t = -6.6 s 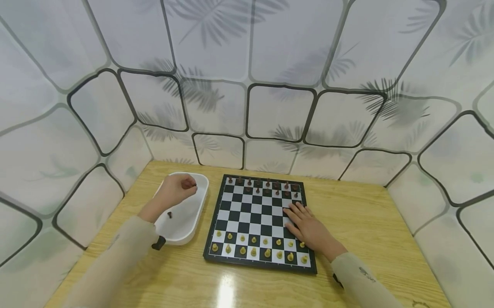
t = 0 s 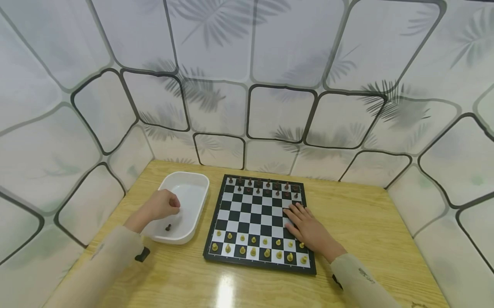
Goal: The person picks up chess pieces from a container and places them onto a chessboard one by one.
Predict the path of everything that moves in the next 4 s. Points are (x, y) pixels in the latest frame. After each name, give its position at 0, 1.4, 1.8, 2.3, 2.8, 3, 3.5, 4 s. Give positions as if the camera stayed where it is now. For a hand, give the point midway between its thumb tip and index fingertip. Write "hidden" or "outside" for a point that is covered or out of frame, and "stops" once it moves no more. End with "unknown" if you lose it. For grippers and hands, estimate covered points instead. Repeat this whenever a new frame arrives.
dark brown chess pawn: (168, 228) hidden (175, 216) (181, 202) (190, 189) (196, 187) (206, 181) (219, 180)
left hand: (179, 210) (169, 226) (175, 219) (182, 205) (191, 192) (197, 189) (207, 183) (220, 181)

